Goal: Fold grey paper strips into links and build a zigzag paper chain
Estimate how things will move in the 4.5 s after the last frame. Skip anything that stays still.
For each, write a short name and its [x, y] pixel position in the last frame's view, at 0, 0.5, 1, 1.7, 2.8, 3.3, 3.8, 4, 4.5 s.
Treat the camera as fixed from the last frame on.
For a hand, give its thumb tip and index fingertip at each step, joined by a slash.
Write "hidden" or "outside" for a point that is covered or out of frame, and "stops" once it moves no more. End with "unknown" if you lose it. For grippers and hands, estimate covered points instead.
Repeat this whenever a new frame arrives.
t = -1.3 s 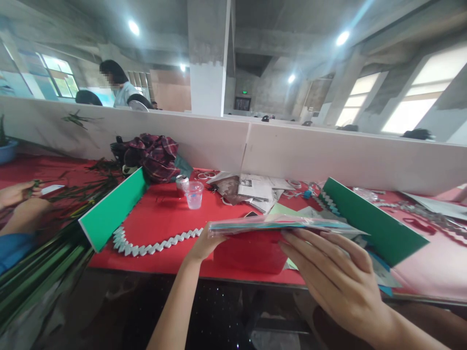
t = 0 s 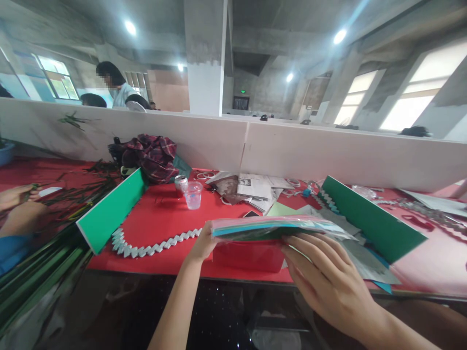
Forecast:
red pack of coloured paper in plastic sleeve: [250, 248] [252, 245] [256, 235] [257, 230] [254, 226] [255, 225] [256, 228] [256, 237] [266, 242]
dark green paper sheet: hidden hidden [252, 200] [266, 179] hidden hidden [335, 247] stops
left hand: [233, 232]/[236, 224] [233, 230]/[236, 222] [232, 238]/[232, 231] [234, 230]/[237, 225] [234, 227]/[235, 225] [231, 226]/[231, 224] [226, 223]/[226, 216] [224, 222]/[225, 215] [231, 227]/[232, 223]
right hand: [297, 260]/[277, 250] [304, 231]/[300, 240] [285, 198]/[296, 204] [276, 170]/[282, 176] unknown

